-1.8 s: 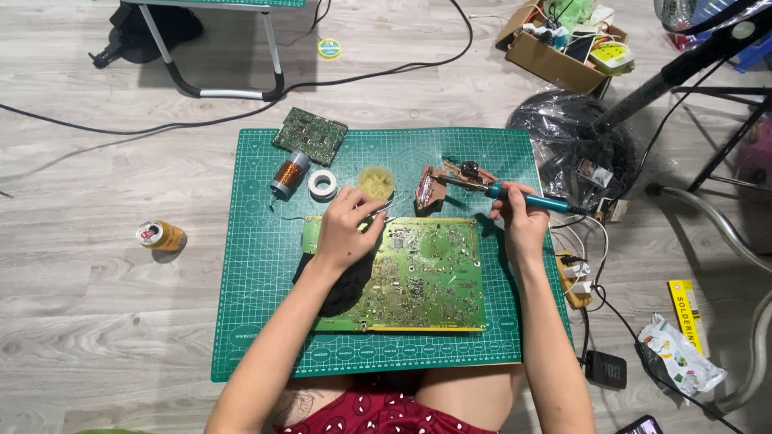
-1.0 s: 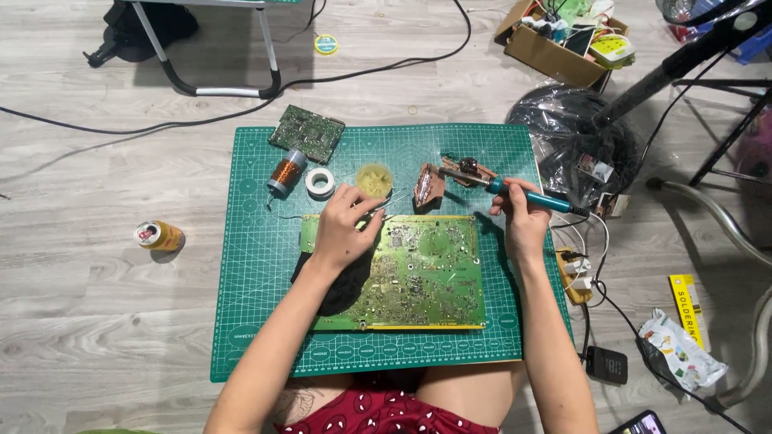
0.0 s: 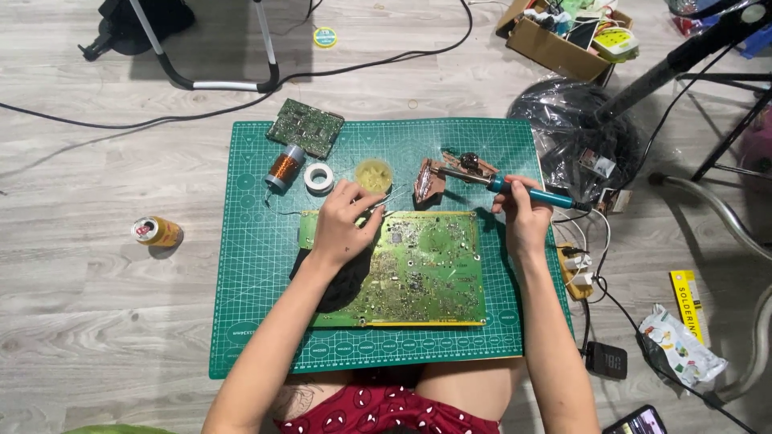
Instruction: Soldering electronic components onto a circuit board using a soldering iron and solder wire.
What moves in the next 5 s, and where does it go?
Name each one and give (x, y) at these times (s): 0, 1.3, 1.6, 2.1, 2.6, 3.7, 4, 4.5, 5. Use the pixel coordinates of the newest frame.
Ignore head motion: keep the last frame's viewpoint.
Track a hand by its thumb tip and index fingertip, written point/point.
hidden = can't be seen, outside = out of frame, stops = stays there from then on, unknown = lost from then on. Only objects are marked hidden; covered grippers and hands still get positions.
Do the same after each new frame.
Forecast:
teal-handled soldering iron: (503, 186) (518, 213) (513, 215) (504, 211) (493, 215) (492, 213) (491, 216) (491, 217) (500, 212)
curved metal tweezers: (374, 203) (374, 212) (379, 221) (375, 208) (375, 207) (375, 207) (376, 208) (375, 208) (372, 203)
left hand: (381, 204)/(383, 199) (375, 211)/(376, 210) (377, 221)/(374, 219) (370, 211)/(371, 210) (370, 210)/(371, 209) (370, 211)/(371, 209) (370, 210)/(372, 209) (370, 211)/(372, 208) (365, 207)/(366, 205)
right hand: (517, 181)/(509, 176) (533, 193)/(529, 205) (523, 195)/(520, 206) (514, 198)/(506, 205) (502, 202)/(494, 207) (502, 201)/(496, 207) (500, 201)/(494, 208) (501, 201)/(494, 209) (514, 198)/(507, 205)

